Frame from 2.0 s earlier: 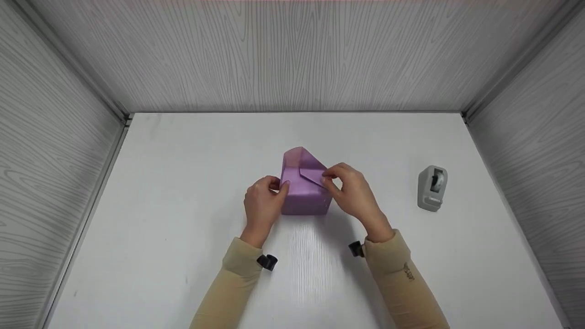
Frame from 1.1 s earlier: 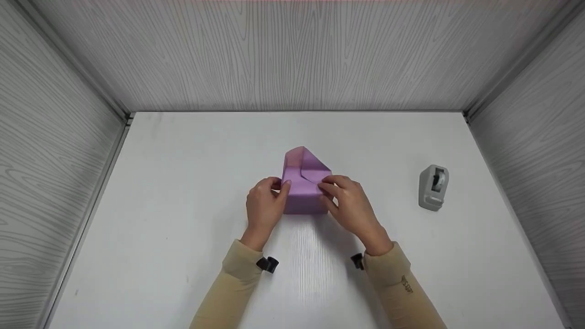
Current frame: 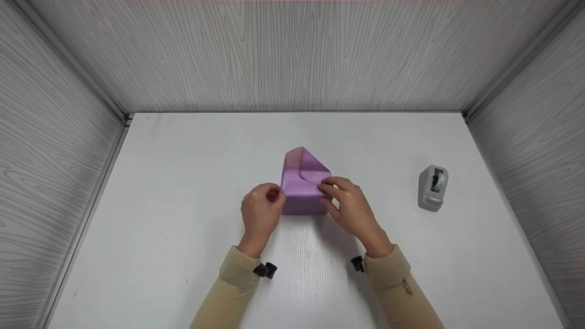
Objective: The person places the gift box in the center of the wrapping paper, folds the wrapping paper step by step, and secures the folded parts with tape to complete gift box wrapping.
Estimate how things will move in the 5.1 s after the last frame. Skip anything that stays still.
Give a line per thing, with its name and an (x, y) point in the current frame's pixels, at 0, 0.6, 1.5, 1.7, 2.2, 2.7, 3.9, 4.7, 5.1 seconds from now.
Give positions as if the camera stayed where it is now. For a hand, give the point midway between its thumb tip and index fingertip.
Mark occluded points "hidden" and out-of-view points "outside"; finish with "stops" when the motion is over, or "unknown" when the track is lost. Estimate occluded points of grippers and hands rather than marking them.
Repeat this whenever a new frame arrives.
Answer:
left hand: (277, 186) (278, 176) (279, 159) (279, 157) (281, 169) (283, 179) (287, 176) (300, 181) (302, 183)

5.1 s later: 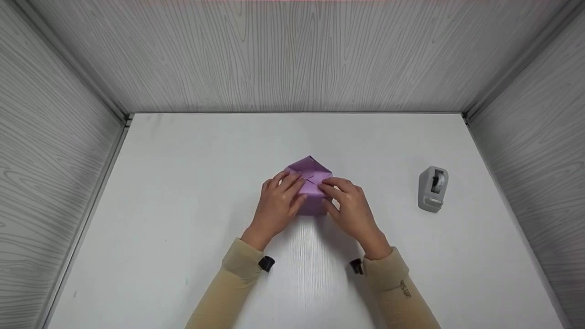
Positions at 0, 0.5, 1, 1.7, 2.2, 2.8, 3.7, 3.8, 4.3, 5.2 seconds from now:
left hand: (302, 184) (285, 185) (293, 188) (307, 183) (288, 183) (280, 171) (286, 167) (287, 166) (289, 166) (293, 162)

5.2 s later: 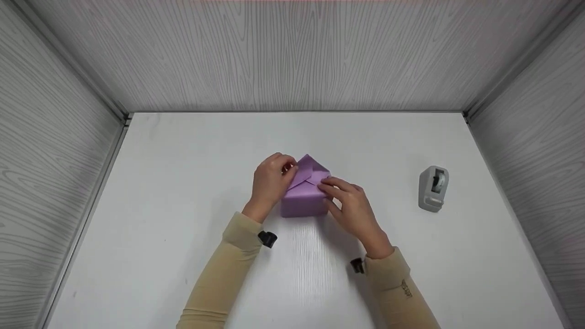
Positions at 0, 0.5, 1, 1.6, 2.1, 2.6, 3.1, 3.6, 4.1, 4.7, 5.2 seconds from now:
left hand: (293, 161) (296, 159) (302, 155) (303, 154) (301, 156) (285, 166) (286, 168) (288, 166) (289, 167) (293, 183) (295, 186)
right hand: (317, 188) (317, 188) (317, 188) (316, 189) (317, 188) (316, 188) (317, 185) (318, 185) (319, 183) (318, 175) (314, 181)

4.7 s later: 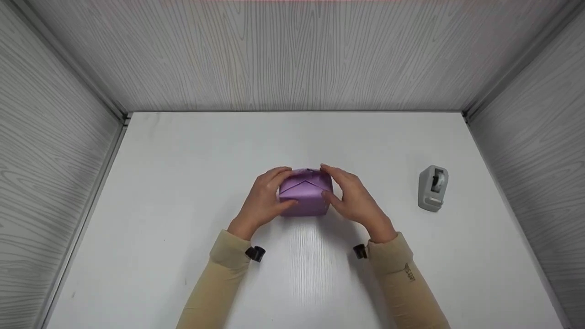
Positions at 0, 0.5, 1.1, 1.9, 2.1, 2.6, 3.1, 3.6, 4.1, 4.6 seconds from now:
right hand: (318, 175) (314, 181) (312, 186) (312, 186) (312, 186) (314, 187) (316, 181) (315, 181) (328, 180) (385, 182)

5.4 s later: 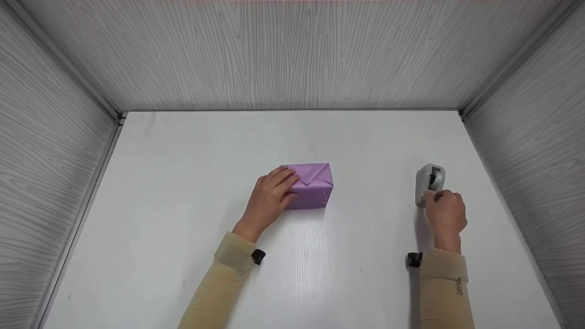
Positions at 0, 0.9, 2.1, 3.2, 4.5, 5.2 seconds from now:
right hand: (428, 191) (431, 189) (432, 190) (429, 198) (430, 207) (431, 208)

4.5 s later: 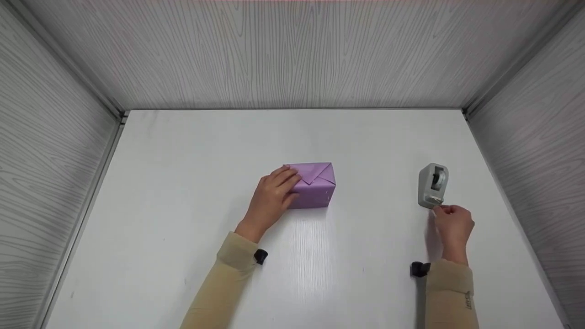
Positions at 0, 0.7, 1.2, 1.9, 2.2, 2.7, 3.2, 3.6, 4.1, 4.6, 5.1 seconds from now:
piece of clear tape: (435, 207) (437, 208) (394, 204) (328, 193) (313, 188) (308, 181) (307, 181) (308, 181) (306, 183) stops
right hand: (433, 207) (435, 208) (391, 200) (326, 192) (310, 187) (304, 181) (303, 182) (303, 183) (303, 184) (302, 189) (302, 190)

